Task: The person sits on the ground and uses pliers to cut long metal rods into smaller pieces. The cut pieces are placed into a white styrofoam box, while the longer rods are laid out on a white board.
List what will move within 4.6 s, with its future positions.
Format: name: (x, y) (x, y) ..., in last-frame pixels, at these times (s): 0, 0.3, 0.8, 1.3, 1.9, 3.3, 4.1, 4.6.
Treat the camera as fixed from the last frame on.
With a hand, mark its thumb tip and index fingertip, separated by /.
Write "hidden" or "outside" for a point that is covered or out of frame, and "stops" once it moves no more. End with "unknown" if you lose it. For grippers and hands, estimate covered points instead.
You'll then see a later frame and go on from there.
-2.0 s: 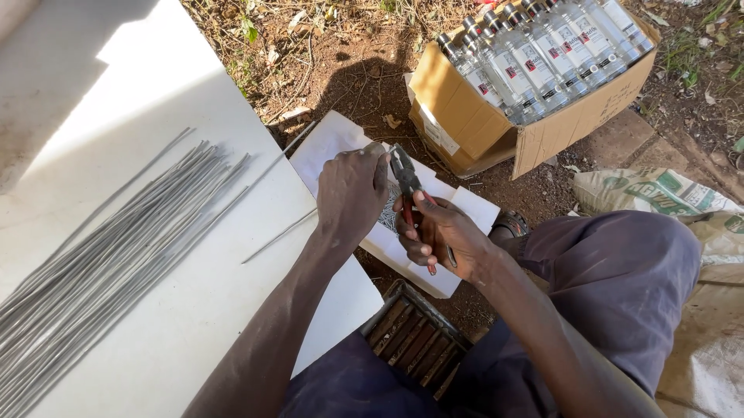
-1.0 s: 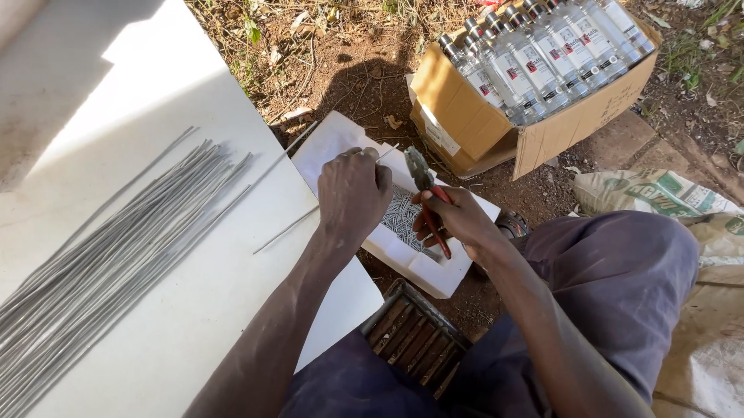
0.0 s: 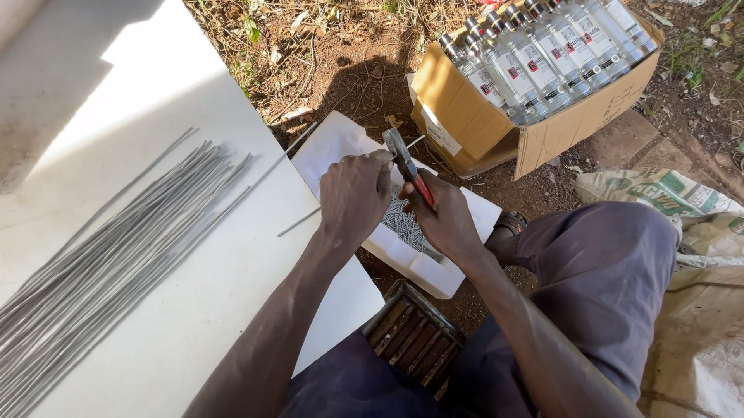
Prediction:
red-handled pliers: (413, 176) (414, 175) (413, 178) (423, 189) (426, 187) (422, 193) (412, 181) (412, 182)
short metal rod: (351, 187) (351, 187) (350, 189) (347, 188) (351, 188) (353, 175) (365, 179) (366, 179)
left hand: (384, 166)/(387, 179) (385, 166)/(388, 177) (385, 168)/(387, 182) (382, 163)/(382, 178) (379, 162)/(380, 186) (372, 162)/(381, 156) (387, 167)/(381, 190) (387, 168)/(382, 190)
right hand: (406, 184)/(404, 190) (407, 182)/(407, 199) (403, 186)/(400, 190) (419, 191)/(415, 215) (419, 195)/(425, 207) (416, 192)/(411, 214) (406, 190)/(411, 195) (402, 187)/(409, 212)

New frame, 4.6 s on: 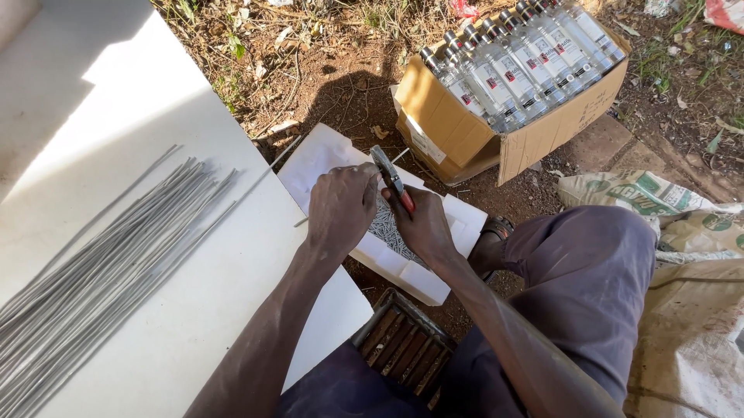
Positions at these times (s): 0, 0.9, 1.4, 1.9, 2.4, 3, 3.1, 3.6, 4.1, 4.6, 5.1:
red-handled pliers: (398, 189) (398, 214) (416, 209) (407, 199) (408, 190) (404, 191) (403, 190) (403, 191) (401, 193) (419, 199) (423, 200)
short metal rod: (351, 188) (339, 196) (336, 197) (346, 192) (353, 185) (363, 188) stops
right hand: (388, 195)/(396, 219) (394, 203)/(387, 233) (409, 208)/(406, 234) (402, 208)/(401, 215) (401, 198)/(400, 205) (401, 200)/(401, 203) (400, 201)/(402, 203) (391, 194)/(398, 206) (398, 218)/(389, 204) (417, 211)/(417, 222) (433, 217)/(437, 202)

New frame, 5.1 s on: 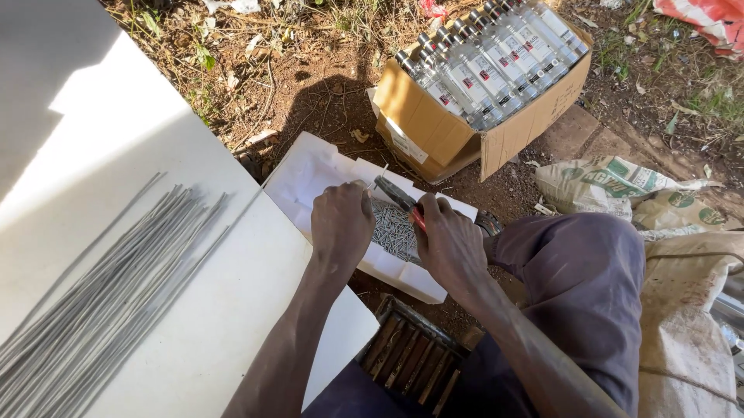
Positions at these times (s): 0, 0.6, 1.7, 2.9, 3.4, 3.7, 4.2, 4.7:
red-handled pliers: (410, 207) (440, 254) (470, 238) (466, 238) (468, 233) (464, 232) (457, 231) (455, 234)
short metal rod: (352, 200) (378, 205) (432, 219) (438, 230) (442, 220) (441, 219) (439, 223) (436, 214)
left hand: (358, 196)/(366, 211) (386, 205)/(397, 203) (438, 219)/(448, 228) (433, 212)/(447, 239) (439, 227)/(447, 227) (439, 227)/(445, 224) (437, 228)/(446, 225) (431, 219)/(441, 222)
right hand: (421, 223)/(424, 208) (440, 258)/(429, 264) (472, 254)/(470, 251) (461, 249)/(456, 255) (466, 243)/(461, 243) (462, 245)/(460, 245) (443, 240)/(447, 259) (448, 236)/(438, 253)

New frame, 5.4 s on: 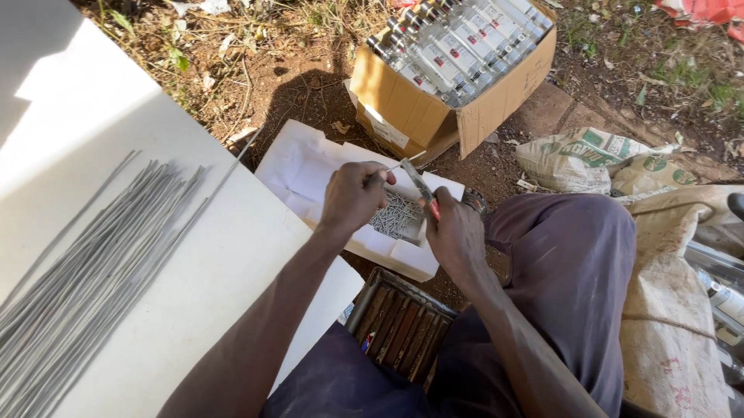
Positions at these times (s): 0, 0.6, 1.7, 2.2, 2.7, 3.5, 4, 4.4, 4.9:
red-handled pliers: (425, 194) (417, 210) (458, 194) (457, 194) (448, 194) (424, 201) (414, 201) stops
long metal rod: (159, 266) (159, 266) (159, 266) (159, 266) (132, 335) (201, 296) (229, 276) (236, 266) (239, 264)
left hand: (385, 177)/(393, 183) (385, 168)/(401, 177) (384, 174)/(374, 172) (383, 168)/(375, 140) (272, 171)/(262, 123) (362, 190)/(370, 188) (384, 187)/(388, 188) (386, 187)/(395, 193) (394, 190)/(395, 200)
right hand: (428, 207)/(435, 208) (415, 202)/(406, 224) (466, 179)/(442, 185) (458, 180)/(435, 187) (451, 179)/(430, 186) (420, 206)/(415, 203) (409, 205)/(404, 212) (410, 206)/(408, 211) (407, 210)/(408, 218)

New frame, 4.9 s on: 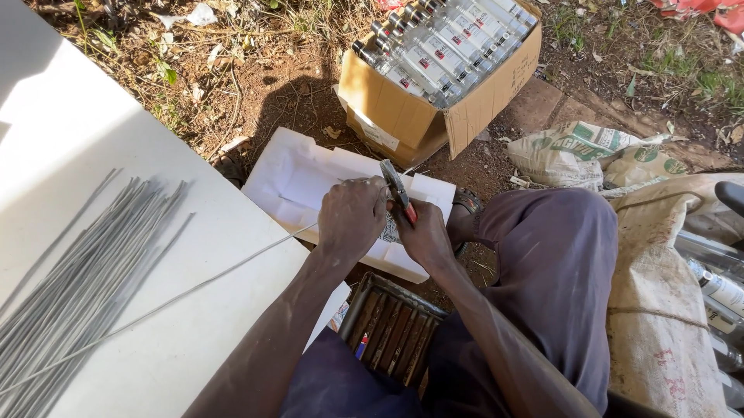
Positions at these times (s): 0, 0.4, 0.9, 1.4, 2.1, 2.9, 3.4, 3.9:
red-handled pliers: (403, 200) (403, 207) (399, 215) (398, 216) (408, 216) (397, 200) (400, 199) (392, 199)
left hand: (378, 193)/(380, 203) (367, 186)/(371, 193) (369, 181)/(370, 193) (361, 184)/(369, 183) (359, 186)/(362, 190) (367, 197)/(369, 202) (370, 196)/(375, 199) (361, 194)/(365, 190)
right hand: (395, 212)/(396, 220) (394, 208)/(390, 221) (393, 209)/(384, 233) (400, 202)/(389, 226) (399, 213)/(391, 226) (387, 204)/(387, 222) (389, 206)/(390, 223) (383, 216)/(380, 222)

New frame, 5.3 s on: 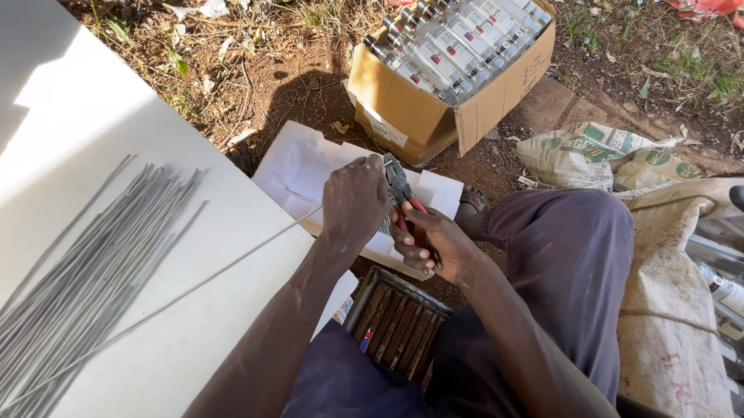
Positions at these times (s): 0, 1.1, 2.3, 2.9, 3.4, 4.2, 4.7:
red-handled pliers: (407, 203) (418, 191) (407, 188) (406, 195) (411, 188) (407, 205) (408, 191)
long metal rod: (215, 275) (210, 262) (220, 254) (212, 270) (211, 269) (209, 279) (215, 263)
right hand: (407, 200)/(394, 214) (414, 200)/(407, 202) (396, 190)/(399, 212) (410, 188)/(391, 210) (411, 204)/(418, 194) (407, 200)/(391, 207) (404, 196)/(397, 205)

